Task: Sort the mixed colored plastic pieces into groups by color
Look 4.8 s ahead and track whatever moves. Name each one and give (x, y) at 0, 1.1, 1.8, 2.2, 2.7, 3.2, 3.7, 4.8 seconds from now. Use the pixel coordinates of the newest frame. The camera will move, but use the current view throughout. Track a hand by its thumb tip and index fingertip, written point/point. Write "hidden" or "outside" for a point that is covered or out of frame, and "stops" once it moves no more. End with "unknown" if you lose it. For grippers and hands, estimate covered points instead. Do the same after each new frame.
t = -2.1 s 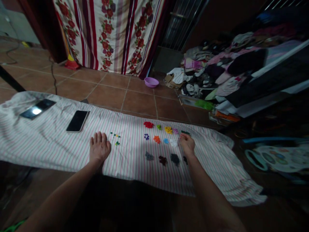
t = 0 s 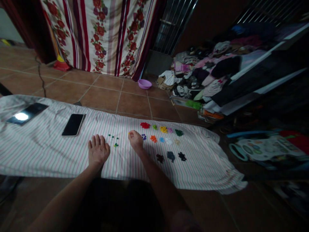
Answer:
small yellow plastic piece: (129, 133) (166, 130) hidden hidden hidden hidden hidden hidden
small dark green plastic piece: (117, 145) (117, 145) (117, 145) (117, 145) (117, 145) (117, 145) (116, 143) (134, 137)
right hand: (129, 135)/(127, 134) (167, 131)/(165, 130) (167, 130)/(165, 130) (160, 128)/(158, 127) (127, 135)/(124, 135) (118, 143)/(115, 142) (117, 144)/(115, 144) (135, 138)/(132, 137)

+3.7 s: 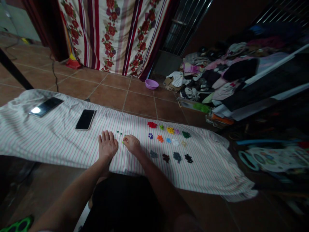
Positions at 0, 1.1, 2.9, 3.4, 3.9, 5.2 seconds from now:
small dark green plastic piece: (124, 140) (141, 135) (189, 136) hidden hidden hidden
right hand: (124, 141)/(123, 141) (142, 137)/(140, 135) (190, 137)/(189, 134) unknown

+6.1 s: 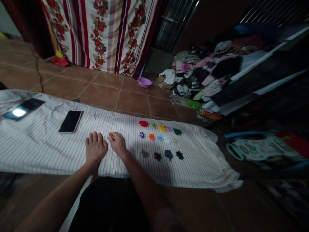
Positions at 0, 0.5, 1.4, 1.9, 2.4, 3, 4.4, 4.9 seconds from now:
small white plastic piece: (109, 134) (118, 132) (168, 135) (168, 138) hidden hidden hidden hidden
small white plastic piece: hidden hidden hidden hidden hidden hidden (118, 135) (132, 136)
right hand: (110, 136)/(107, 134) (121, 134)/(117, 133) (170, 137)/(168, 135) (171, 140)/(168, 137) (163, 137)/(159, 134) (120, 140)/(118, 138) (119, 137)/(118, 135) (134, 138)/(131, 135)

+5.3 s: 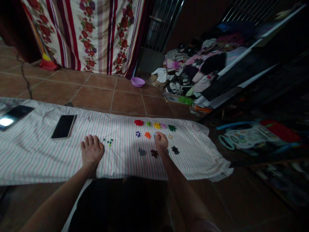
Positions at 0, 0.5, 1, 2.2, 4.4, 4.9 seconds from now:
small white plastic piece: (155, 135) (163, 134) (161, 135) hidden hidden hidden
small dark green plastic piece: (112, 140) (112, 140) (112, 140) (109, 140) (175, 130) hidden
right hand: (157, 135)/(156, 133) (166, 137)/(164, 134) (164, 136)/(162, 134) (113, 141)/(109, 140) (175, 131)/(176, 130) unknown

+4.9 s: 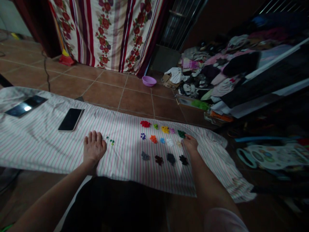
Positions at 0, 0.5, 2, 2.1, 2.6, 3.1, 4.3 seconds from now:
small lime green plastic piece: (113, 144) (113, 144) (113, 144) (113, 144) (138, 132) (157, 125) (156, 124)

